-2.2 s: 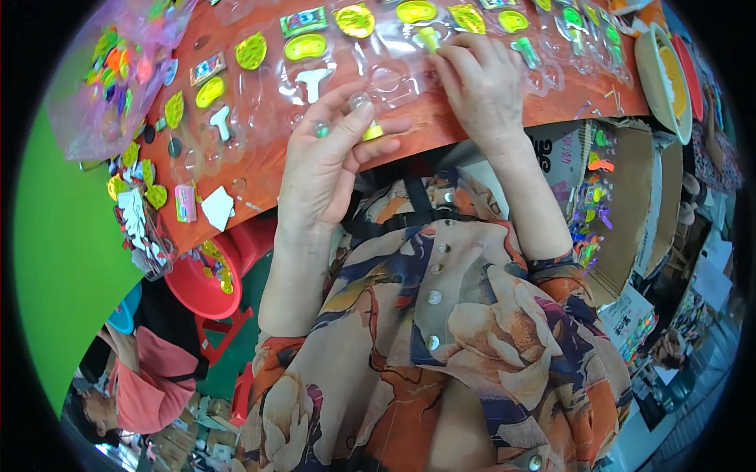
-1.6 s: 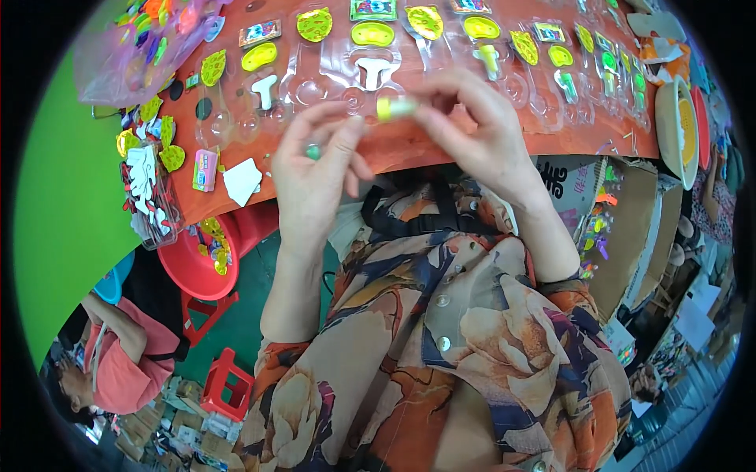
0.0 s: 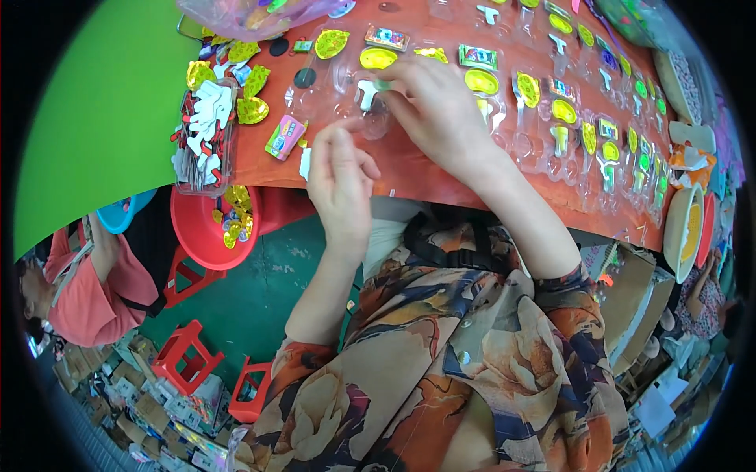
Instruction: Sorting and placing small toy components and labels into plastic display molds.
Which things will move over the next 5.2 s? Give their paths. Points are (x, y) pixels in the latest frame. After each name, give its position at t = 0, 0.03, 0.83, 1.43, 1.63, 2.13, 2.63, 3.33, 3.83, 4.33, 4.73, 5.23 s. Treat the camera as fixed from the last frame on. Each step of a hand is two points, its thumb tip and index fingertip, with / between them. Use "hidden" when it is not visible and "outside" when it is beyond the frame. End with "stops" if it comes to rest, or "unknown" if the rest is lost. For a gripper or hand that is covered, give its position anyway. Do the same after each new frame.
blue-capped small tube: hidden hidden hidden hidden hidden hidden hidden (638, 109) (659, 152) (656, 117) (658, 117) (661, 120)
green-capped small tube: hidden hidden hidden hidden hidden hidden hidden (657, 88) (642, 108) (643, 115) (640, 110) (643, 119)
blue-capped small tube: hidden hidden hidden hidden hidden hidden hidden (643, 65) (629, 85) (631, 94) (624, 89) (626, 95)
green-capped small tube: hidden hidden hidden hidden hidden hidden hidden (639, 89) (621, 109) (623, 119) (616, 118) (617, 123)
left hand: (335, 131)/(360, 121) (344, 132)/(359, 121) (489, 41)/(489, 34) (628, 4)/outside (612, 2)/outside (605, 9)/(601, 3) outside (653, 92)/(648, 83) (641, 115)/(632, 106) (642, 117)/(633, 115) (639, 108)/(629, 110) (641, 115)/(631, 118)
right hand: (395, 101)/(392, 81) (390, 101)/(385, 84) (561, 200)/(579, 183) (537, 203)/(557, 187) (546, 206)/(558, 191) (545, 208)/(549, 193) (538, 208)/(546, 191) (653, 149)/(669, 143) (661, 161)/(664, 159) (659, 121)/(662, 125) (658, 121)/(659, 123) (645, 129)/(641, 113)

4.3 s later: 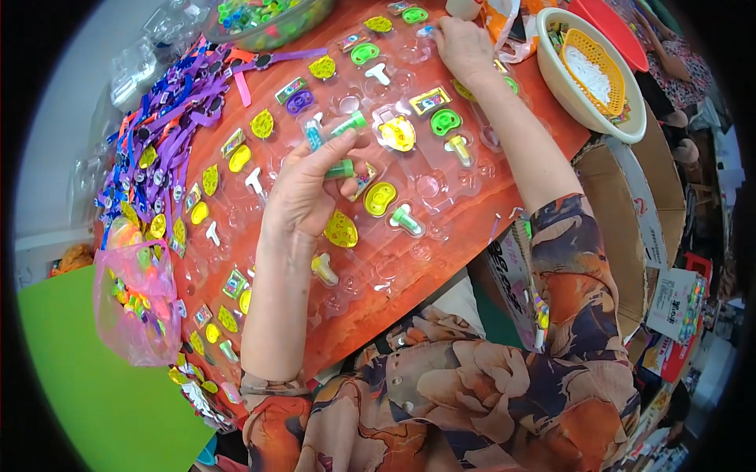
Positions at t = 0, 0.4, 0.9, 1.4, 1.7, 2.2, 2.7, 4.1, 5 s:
green-capped small tube: (350, 124) (339, 128) (343, 142) (383, 70) (377, 68) (364, 76) (346, 90) stops
yellow-capped small tube: hidden hidden hidden hidden (295, 204) (288, 204) (308, 120) (255, 176) (255, 176)
blue-capped small tube: (313, 135) (299, 148) (298, 161) (291, 187) (264, 203) (254, 206) (250, 221) (241, 186) (192, 248)
green-capped small tube: (339, 170) (333, 181) (332, 192) (330, 218) (312, 227) (307, 226) (299, 238) (220, 281) (216, 231)
left hand: (346, 134)/(353, 130) (330, 136)/(345, 135) (332, 148)/(347, 149) (329, 173)/(334, 162) (298, 178)/(308, 185) (279, 175)/(308, 190) (272, 193)/(293, 195) (200, 277)/(211, 267) (308, 321)/(280, 312)
right hand: (431, 31)/(440, 28) (432, 33)/(438, 30) (356, 149)/(339, 135) (373, 54)/(382, 50) (370, 55)/(375, 46) (342, 114)/(337, 101) (315, 123)/(328, 109) (277, 185)/(263, 180) (204, 221)/(210, 210)

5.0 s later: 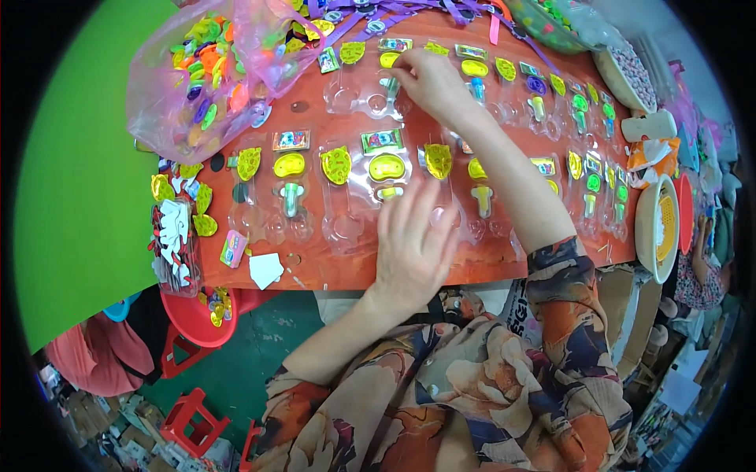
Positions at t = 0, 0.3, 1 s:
left hand: (451, 233)/(448, 205) (441, 257)/(445, 230) (454, 257)/(446, 223)
right hand: (393, 71)/(401, 70) (399, 79)/(400, 68) (573, 19)/(570, 19)

